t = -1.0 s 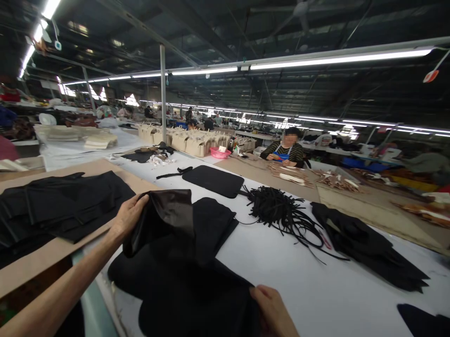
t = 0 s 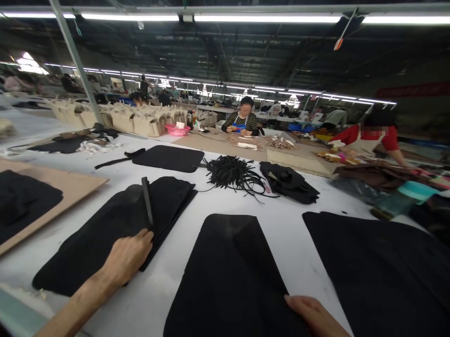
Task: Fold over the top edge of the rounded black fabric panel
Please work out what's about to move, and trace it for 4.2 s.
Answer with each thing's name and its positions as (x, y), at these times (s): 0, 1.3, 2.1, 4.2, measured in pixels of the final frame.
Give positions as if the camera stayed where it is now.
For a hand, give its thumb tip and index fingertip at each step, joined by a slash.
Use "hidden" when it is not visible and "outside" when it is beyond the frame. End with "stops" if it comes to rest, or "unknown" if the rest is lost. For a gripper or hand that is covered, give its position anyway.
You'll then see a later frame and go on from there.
rounded black fabric panel: (226, 281) (221, 307) (223, 305) outside
left hand: (145, 236)/(145, 243) (208, 247)/(202, 236) (216, 249)/(217, 261) outside
right hand: (280, 293)/(297, 324) (262, 285)/(259, 298) (239, 273)/(243, 298) outside

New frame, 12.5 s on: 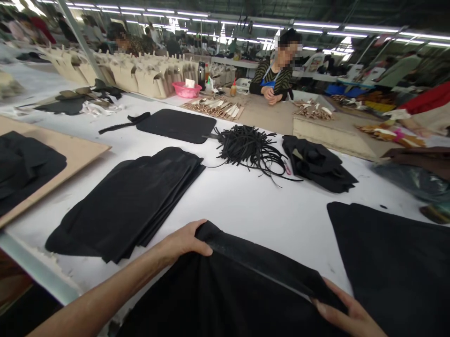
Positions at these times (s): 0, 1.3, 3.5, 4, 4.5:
rounded black fabric panel: (221, 300) (246, 314) hidden hidden (236, 318)
thin black strip: hidden hidden (258, 206) (272, 210) (272, 210)
left hand: (212, 253)/(216, 237) (180, 251)/(200, 240) unknown
right hand: (318, 295)/(311, 275) (345, 301)/(350, 306) (265, 205)/(258, 207) (290, 189)/(278, 190) (276, 270)/(262, 260)

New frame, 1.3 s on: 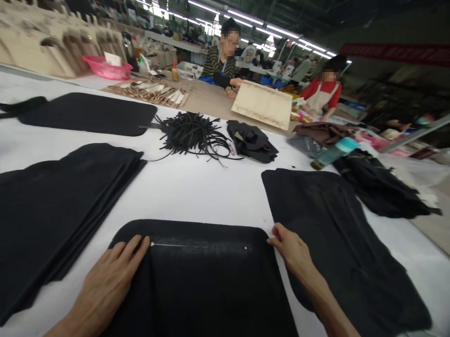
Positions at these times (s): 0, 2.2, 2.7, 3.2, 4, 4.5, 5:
rounded black fabric panel: (202, 286) hidden hidden (195, 293) stops
thin black strip: hidden hidden hidden hidden (188, 268) (203, 271) (206, 255)
right hand: (272, 239)/(274, 241) (212, 186)/(206, 190) (223, 166)/(216, 169) (211, 238)/(200, 235) (206, 279)/(203, 282) (249, 271)/(254, 284) (250, 256)/(257, 270)

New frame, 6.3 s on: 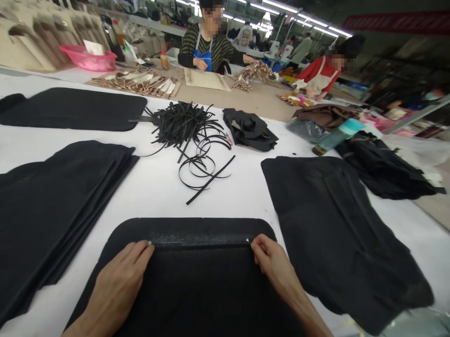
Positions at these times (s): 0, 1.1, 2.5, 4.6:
thin black strip: (212, 180) (212, 180) (212, 180) (199, 238)
left hand: (139, 263)/(154, 250) (147, 265)/(167, 246) (135, 243)/(161, 224) (148, 234)/(144, 245)
right hand: (253, 243)/(254, 254) (255, 246)/(246, 239) (235, 231)/(234, 237) (256, 237)/(256, 246)

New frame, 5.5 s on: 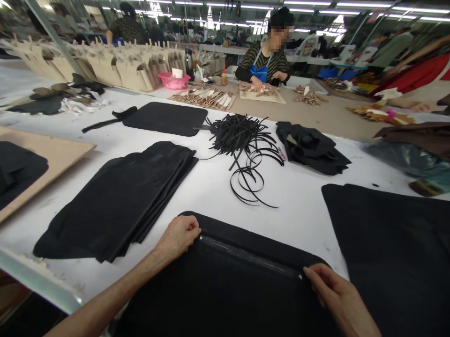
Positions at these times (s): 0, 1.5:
left hand: (199, 230)/(198, 235) (191, 246)/(209, 238)

